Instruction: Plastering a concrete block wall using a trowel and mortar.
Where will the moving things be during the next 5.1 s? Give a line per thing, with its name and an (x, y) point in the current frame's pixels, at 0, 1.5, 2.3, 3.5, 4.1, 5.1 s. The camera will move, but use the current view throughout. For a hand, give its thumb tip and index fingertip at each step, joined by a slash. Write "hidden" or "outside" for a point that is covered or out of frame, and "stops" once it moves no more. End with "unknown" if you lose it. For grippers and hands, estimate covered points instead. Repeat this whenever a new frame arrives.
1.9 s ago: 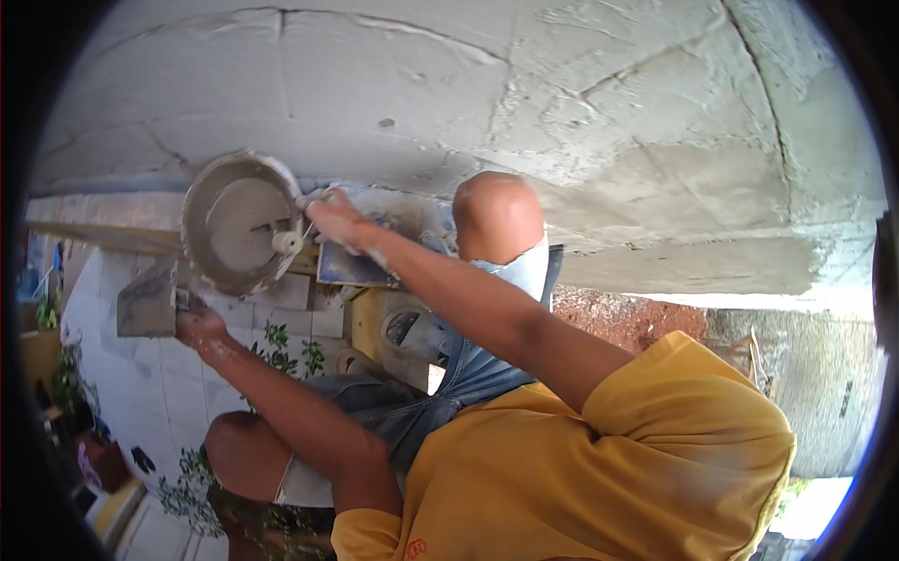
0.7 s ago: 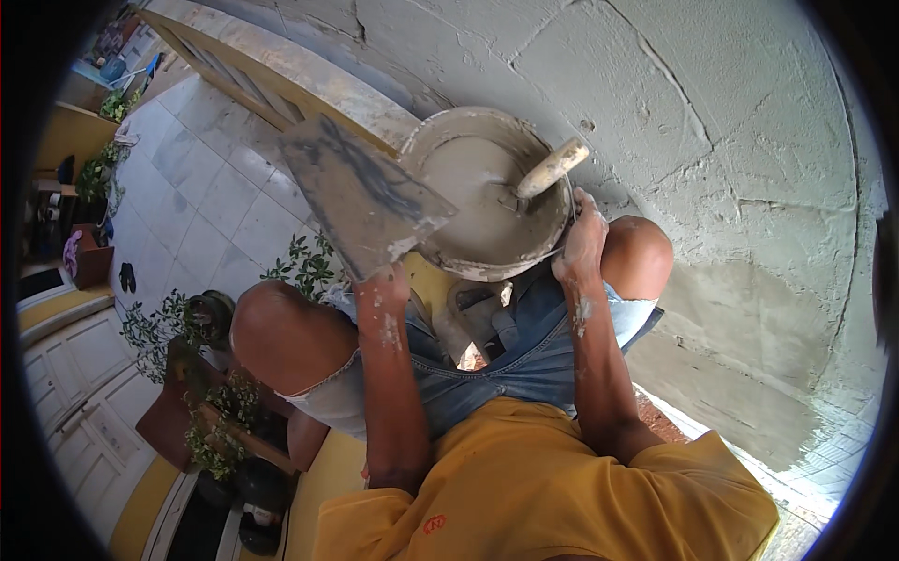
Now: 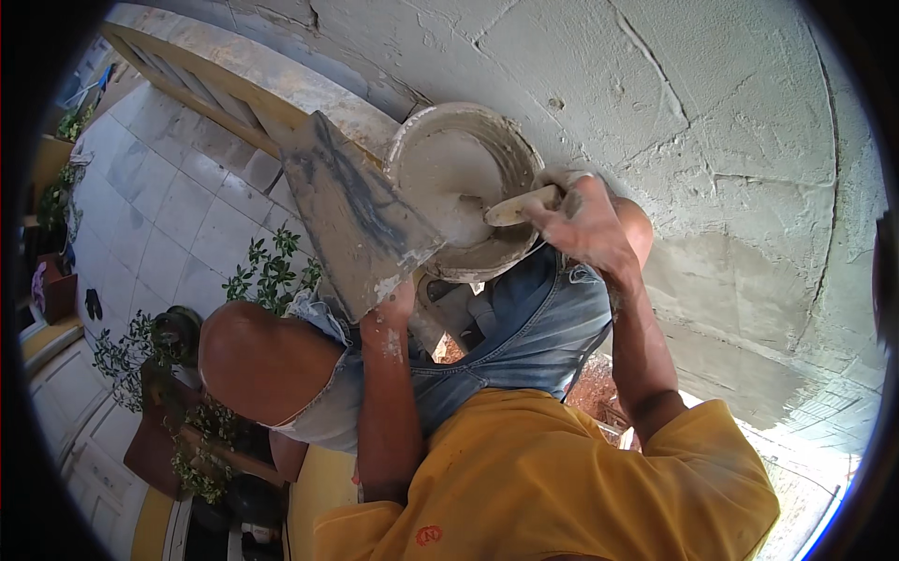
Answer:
long rectangular plastering trowel: (357, 217) (339, 203) (340, 203) (372, 189) (496, 198) (372, 186)
small wooden-handled scoop trowel: (499, 213) (512, 204) (511, 140) (517, 220) (548, 212) (532, 211)
left hand: (397, 255)/(382, 233) (373, 243)/(354, 218) (380, 239)/(360, 211) (347, 214)/(372, 194) (460, 219)/(481, 212) (328, 241)/(351, 224)
right hand: (525, 198)/(539, 192) (543, 205)/(548, 188) (540, 161)/(529, 136) (549, 265)/(543, 258) (518, 278)/(545, 245) (598, 238)/(553, 251)

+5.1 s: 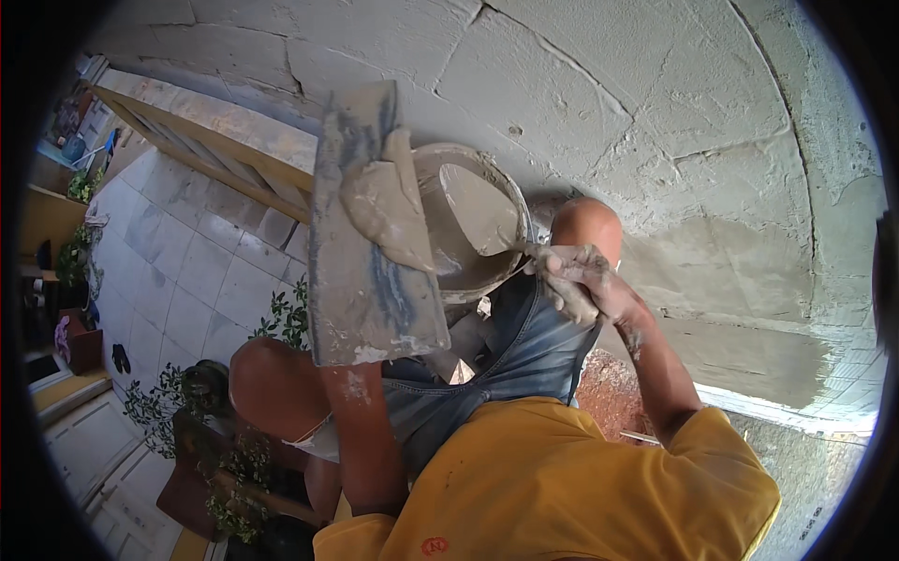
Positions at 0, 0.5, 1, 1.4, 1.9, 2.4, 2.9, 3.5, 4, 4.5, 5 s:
long rectangular plastering trowel: (371, 231) (319, 237) (344, 159) outside hidden hidden hidden hidden hidden hidden outside
small wooden-handled scoop trowel: (506, 233) (525, 213) (509, 243) stops
left hand: (338, 284)/(356, 267) (291, 286)/(306, 266) (325, 199)/(352, 165) (435, 5)/outside outside (192, 162)/(211, 129) (278, 151)/(290, 144) (245, 168)/(258, 157) (253, 163)/(264, 155) (234, 178)/(247, 165) (227, 185)/(235, 171)
right hand: (569, 246)/(534, 266) (569, 243)/(575, 224) (469, 327)/(442, 304) (490, 140)/(483, 38) outside unknown

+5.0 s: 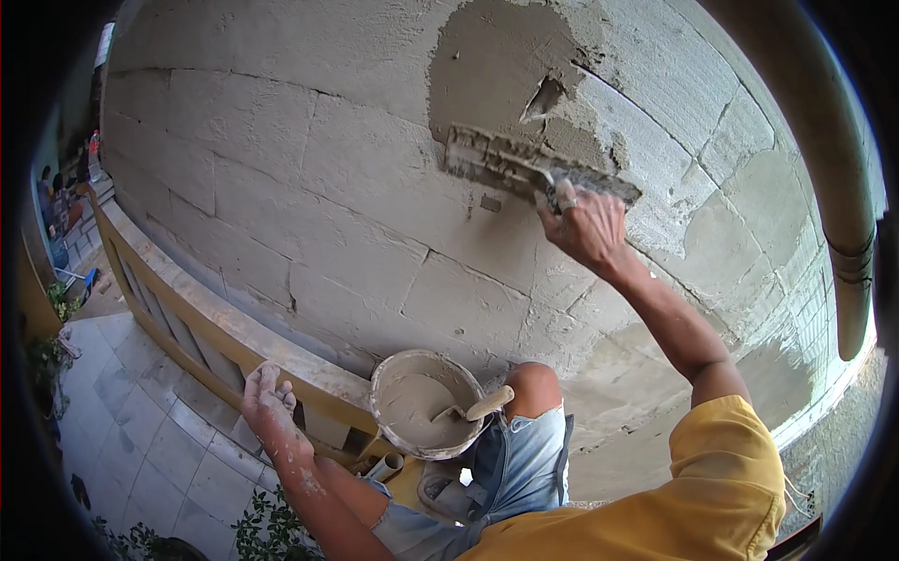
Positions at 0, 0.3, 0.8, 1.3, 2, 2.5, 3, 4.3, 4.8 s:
long rectangular plastering trowel: (539, 168) (633, 75) (581, 147) (556, 38) (444, 127) (598, 86) (350, 353) (312, 382) (322, 392)
small wooden-handled scoop trowel: (471, 410) (471, 410) (471, 410) (471, 410) (471, 410) (471, 410) hidden (460, 386) (451, 424)
left hand: (264, 364)/(266, 356) (258, 365)/(260, 355) (258, 366)/(260, 357) (267, 363)/(266, 355) (291, 366)/(288, 352) (281, 363)/(283, 356) (359, 356)/(373, 379) (278, 372)/(300, 361) (289, 379)/(310, 368)
right hand: (543, 192)/(565, 191) (629, 93)/(647, 112) (597, 168)/(617, 171) (561, 58)/(587, 74) (455, 140)/(489, 148) (609, 124)/(631, 128) (384, 384)/(378, 358) (479, 398)/(483, 381) (476, 425)/(479, 427)

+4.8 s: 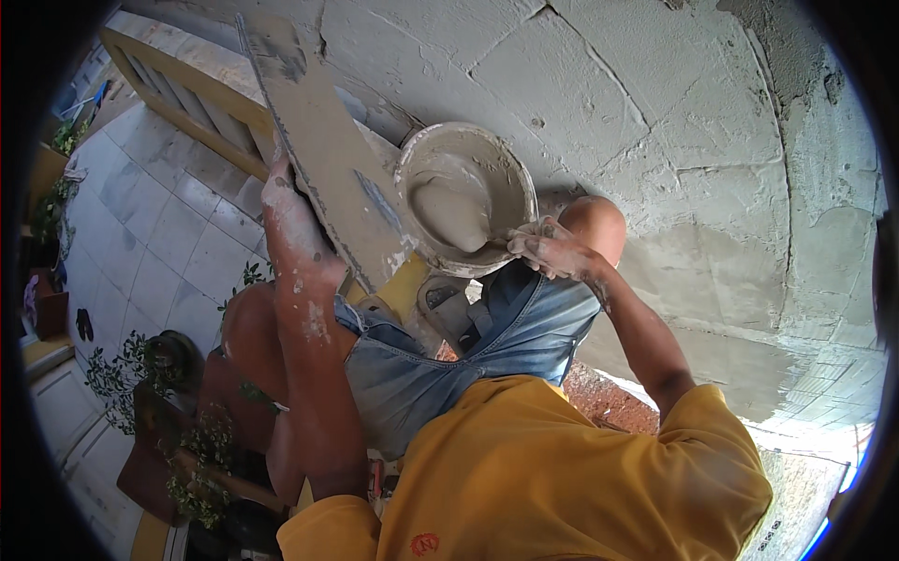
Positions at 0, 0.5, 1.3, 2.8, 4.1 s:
long rectangular plastering trowel: (329, 161) (455, 192) (482, 203) (541, 13) outside
small wooden-handled scoop trowel: (485, 231) (563, 196) (577, 203) (523, 248) (498, 237)
left hand: (283, 140)/(319, 125) (420, 183)/(454, 171) (523, 217)/(489, 185) outside/(541, 9) (257, 25)/(266, 19)
right hand: (514, 245)/(513, 245) (611, 225)/(605, 235) (625, 250)/(628, 232) (565, 217)/(565, 208) (591, 37)/(614, 40)

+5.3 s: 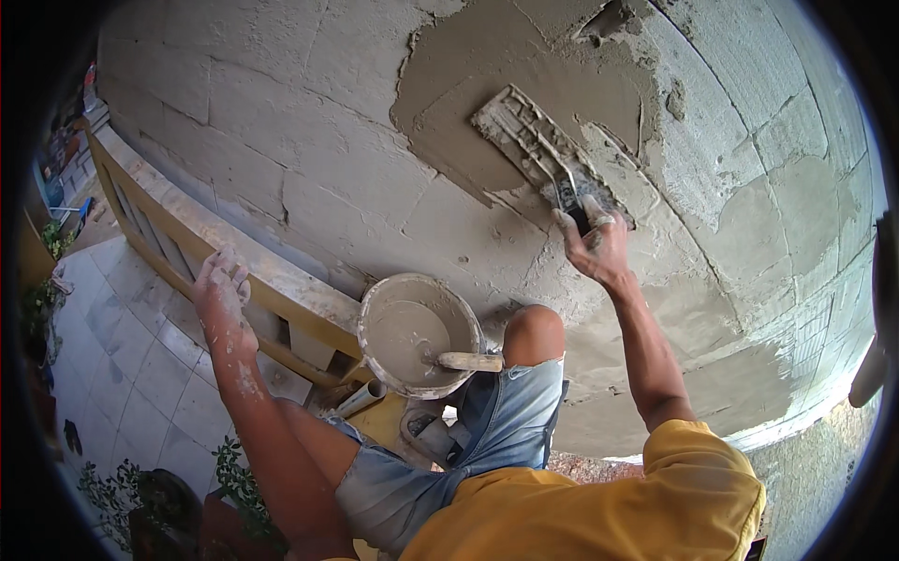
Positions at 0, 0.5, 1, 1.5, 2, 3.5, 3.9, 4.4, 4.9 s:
long rectangular plastering trowel: (551, 157) (493, 199) (687, 125) (645, 107) (517, 166) (705, 14) (660, 17) (534, 88) (542, 45)
left hand: (220, 246)/(224, 240) (227, 250)/(229, 244) (214, 248)/(216, 242) (217, 244)/(221, 237) (229, 249)/(234, 242) (228, 248)/(233, 239) (237, 246)/(242, 238) stops
right hand: (564, 206)/(577, 203) (492, 235)/(515, 231) (679, 164)/(673, 178) (658, 133)/(654, 162) (522, 195)/(547, 194) (719, 28)/(728, 43) (684, 50)/(701, 65) (546, 107)/(573, 120) (549, 80)/(572, 76)

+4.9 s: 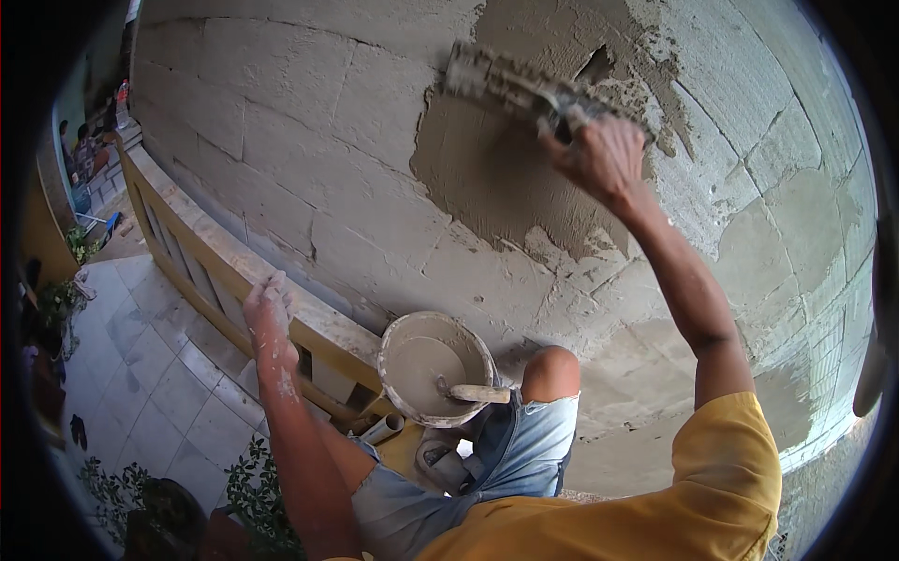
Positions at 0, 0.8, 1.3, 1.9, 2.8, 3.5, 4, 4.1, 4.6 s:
long rectangular plastering trowel: (541, 98) (486, 17) (709, 42) (631, 86) (403, 316) (367, 353) (342, 363) (340, 369) (345, 374)
small wooden-handled scoop trowel: (464, 391) (464, 391) (464, 391) (464, 391) hidden (468, 390) (460, 390) (461, 387) (450, 375)
left hand: (277, 271)/(280, 268) (293, 265)/(297, 265) (270, 271)/(274, 265) (268, 274)/(273, 268) (419, 347)/(419, 367) (360, 346)/(358, 347) (312, 362)/(329, 353) (307, 365)/(326, 359) (309, 376)/(325, 358)
right hand: (548, 130)/(570, 125) (509, 6)/(531, 7) (690, 37)/(702, 61) (637, 129)/(655, 149) (430, 349)/(445, 340) (451, 378)/(447, 367) (466, 396)/(476, 384) (471, 391)/(482, 380) (462, 389)/(469, 376)

